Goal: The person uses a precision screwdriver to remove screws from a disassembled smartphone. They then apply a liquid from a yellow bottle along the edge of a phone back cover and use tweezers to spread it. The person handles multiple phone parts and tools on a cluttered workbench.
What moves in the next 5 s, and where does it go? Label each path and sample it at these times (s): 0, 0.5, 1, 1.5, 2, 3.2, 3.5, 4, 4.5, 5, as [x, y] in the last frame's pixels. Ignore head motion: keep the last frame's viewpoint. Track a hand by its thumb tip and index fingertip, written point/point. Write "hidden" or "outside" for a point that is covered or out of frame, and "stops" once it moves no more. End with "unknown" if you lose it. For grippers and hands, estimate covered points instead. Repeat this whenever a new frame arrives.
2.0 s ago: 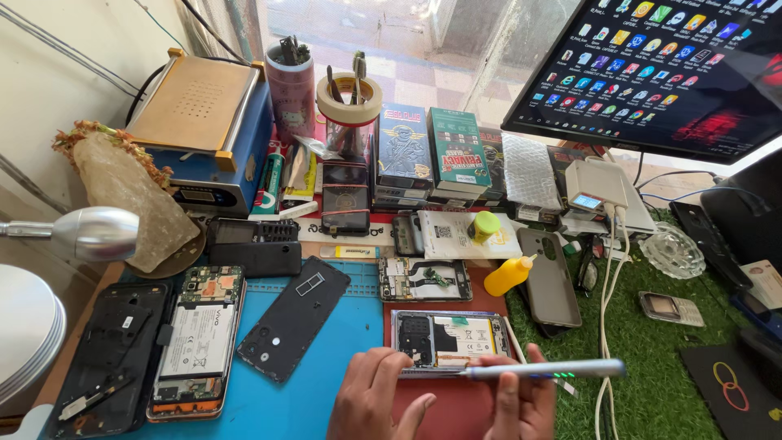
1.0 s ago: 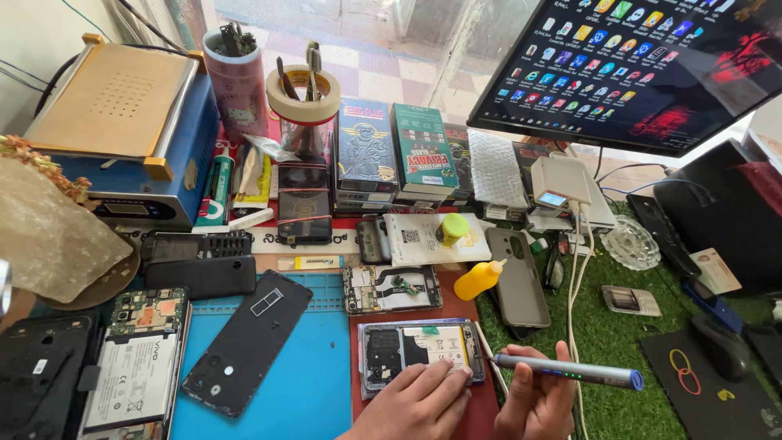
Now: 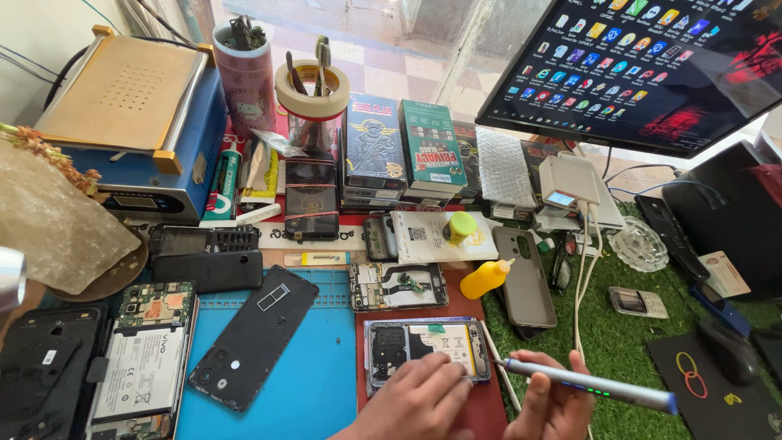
silver-blue electric precision screwdriver: [584, 383] [558, 380] [559, 381] [560, 383] [562, 385] [572, 373] [570, 369] [555, 351] [546, 342] [543, 339]
left hand: [464, 428]/[461, 382] [451, 399]/[460, 374] [454, 399]/[457, 386] [455, 395]/[457, 385] [455, 397]/[456, 385] outside/[470, 371] stops
right hand: [543, 379]/[571, 355] [537, 383]/[547, 361] [538, 385]/[546, 360] [537, 388]/[546, 362] [536, 389]/[550, 364] [532, 370]/[565, 347] [530, 366]/[563, 344] [517, 355]/[538, 335] [512, 351]/[527, 333] [510, 350]/[523, 332]

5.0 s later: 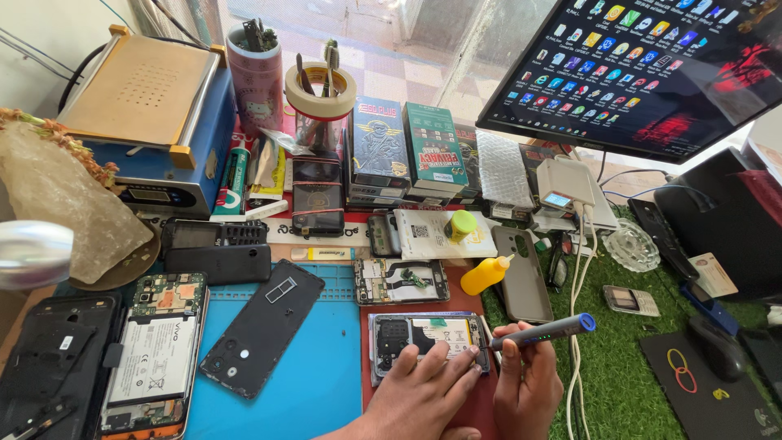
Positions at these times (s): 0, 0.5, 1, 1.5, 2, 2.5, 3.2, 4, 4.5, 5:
silver-blue electric precision screwdriver: [541, 332] [595, 351] [399, 294] [398, 289] [482, 356] [485, 370] [500, 371] [501, 385] stops
left hand: [479, 431]/[467, 362] [441, 386]/[445, 327] [428, 378]/[427, 332] [434, 411]/[428, 346] [314, 380]/[290, 305] [300, 364]/[279, 313] [259, 324]/[273, 312] [396, 403]/[394, 395] [394, 406]/[394, 388] [389, 402]/[393, 386]
right hand: [510, 343]/[522, 326] [561, 351]/[578, 339] [373, 313]/[381, 291] [365, 306]/[379, 280] [448, 354]/[461, 343] [453, 368]/[465, 357] [472, 365]/[482, 357] [483, 388]/[487, 371] [480, 392]/[481, 371] [475, 393]/[478, 373]

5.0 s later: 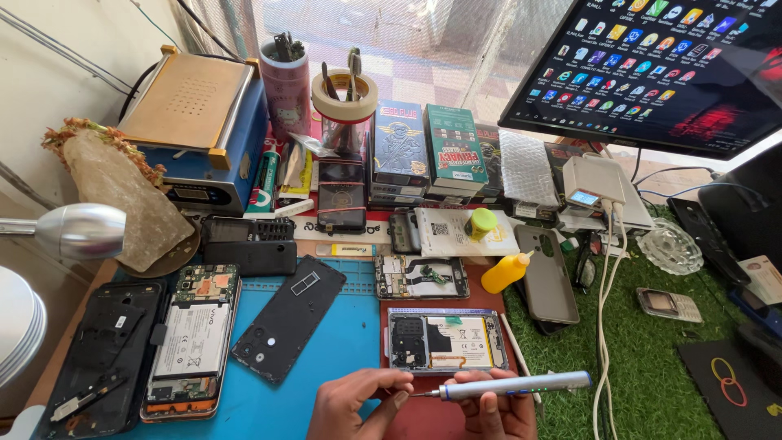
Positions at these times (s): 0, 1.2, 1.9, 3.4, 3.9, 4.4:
silver-blue electric precision screwdriver: [511, 386] [509, 383] [602, 346] [560, 326] [557, 325] [549, 314]
left hand: [401, 394]/[405, 378] [401, 394]/[405, 376] [438, 422]/[419, 365] [447, 427]/[424, 366] stops
right hand: [490, 392]/[494, 372] [487, 388]/[490, 369] [564, 346]/[591, 324] [528, 334]/[557, 304] [523, 333]/[552, 304] [515, 326]/[530, 306]

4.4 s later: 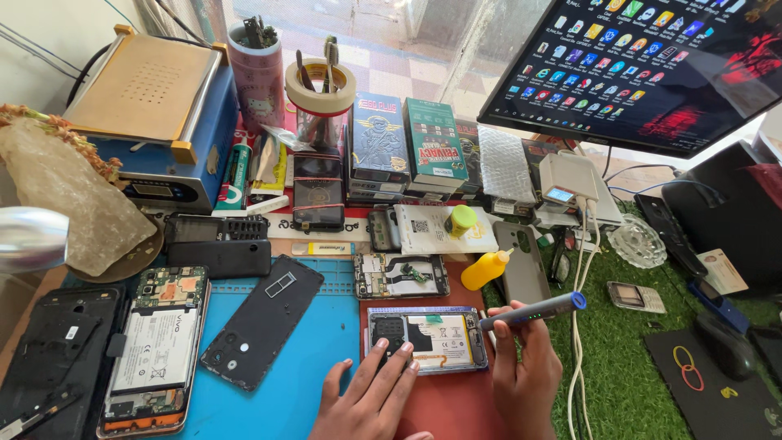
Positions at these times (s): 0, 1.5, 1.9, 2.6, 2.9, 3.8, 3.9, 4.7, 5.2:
silver-blue electric precision screwdriver: [532, 313] [511, 300] [578, 341] [571, 370] [569, 372] [528, 380] [534, 389] [543, 403] [542, 407]
left hand: [430, 428]/[407, 366] [287, 319]/[282, 302] [288, 311]/[292, 305] [274, 312]/[288, 306] [279, 317]/[288, 310] [413, 399]/[419, 387] [430, 397]/[431, 382] [420, 388]/[432, 351] [424, 391]/[429, 355]
right hand: [499, 325]/[513, 305] [496, 323]/[495, 301] [545, 351]/[551, 330] [546, 373]/[550, 361] [543, 374]/[547, 362] [514, 388]/[515, 374] [513, 395]/[515, 381] [515, 405]/[520, 392] [512, 406]/[519, 394]

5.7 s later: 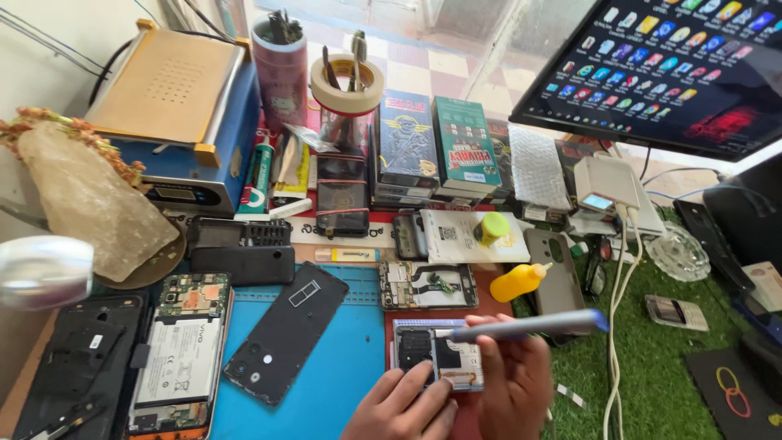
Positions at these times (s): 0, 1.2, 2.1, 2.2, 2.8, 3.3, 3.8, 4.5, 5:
silver-blue electric precision screwdriver: [523, 328] [443, 312] [463, 309] [459, 310] [544, 299] [547, 297] [596, 379] hidden hidden
left hand: [444, 416]/[442, 406] [442, 417]/[437, 412] [348, 327]/[354, 317] [308, 307]/[312, 299] [290, 325]/[303, 314] [313, 309]/[301, 312] [424, 399]/[417, 394] [442, 411]/[441, 409] unknown
right hand: [489, 345]/[505, 325] [423, 330]/[431, 311] [436, 329]/[444, 311] [433, 329]/[440, 311] [506, 313]/[521, 294] [509, 310]/[525, 292] [564, 391]/[562, 377] unknown

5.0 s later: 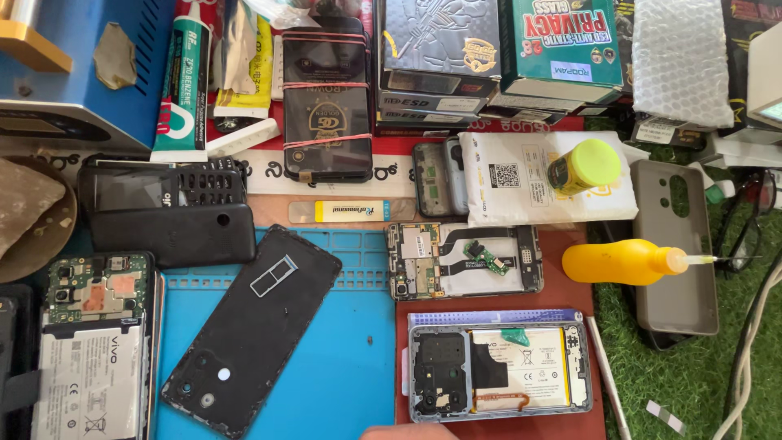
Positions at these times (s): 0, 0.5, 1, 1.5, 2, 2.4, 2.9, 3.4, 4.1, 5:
silver-blue electric precision screwdriver: hidden hidden outside outside outside outside [582, 428] [558, 415] [558, 426] [503, 427]

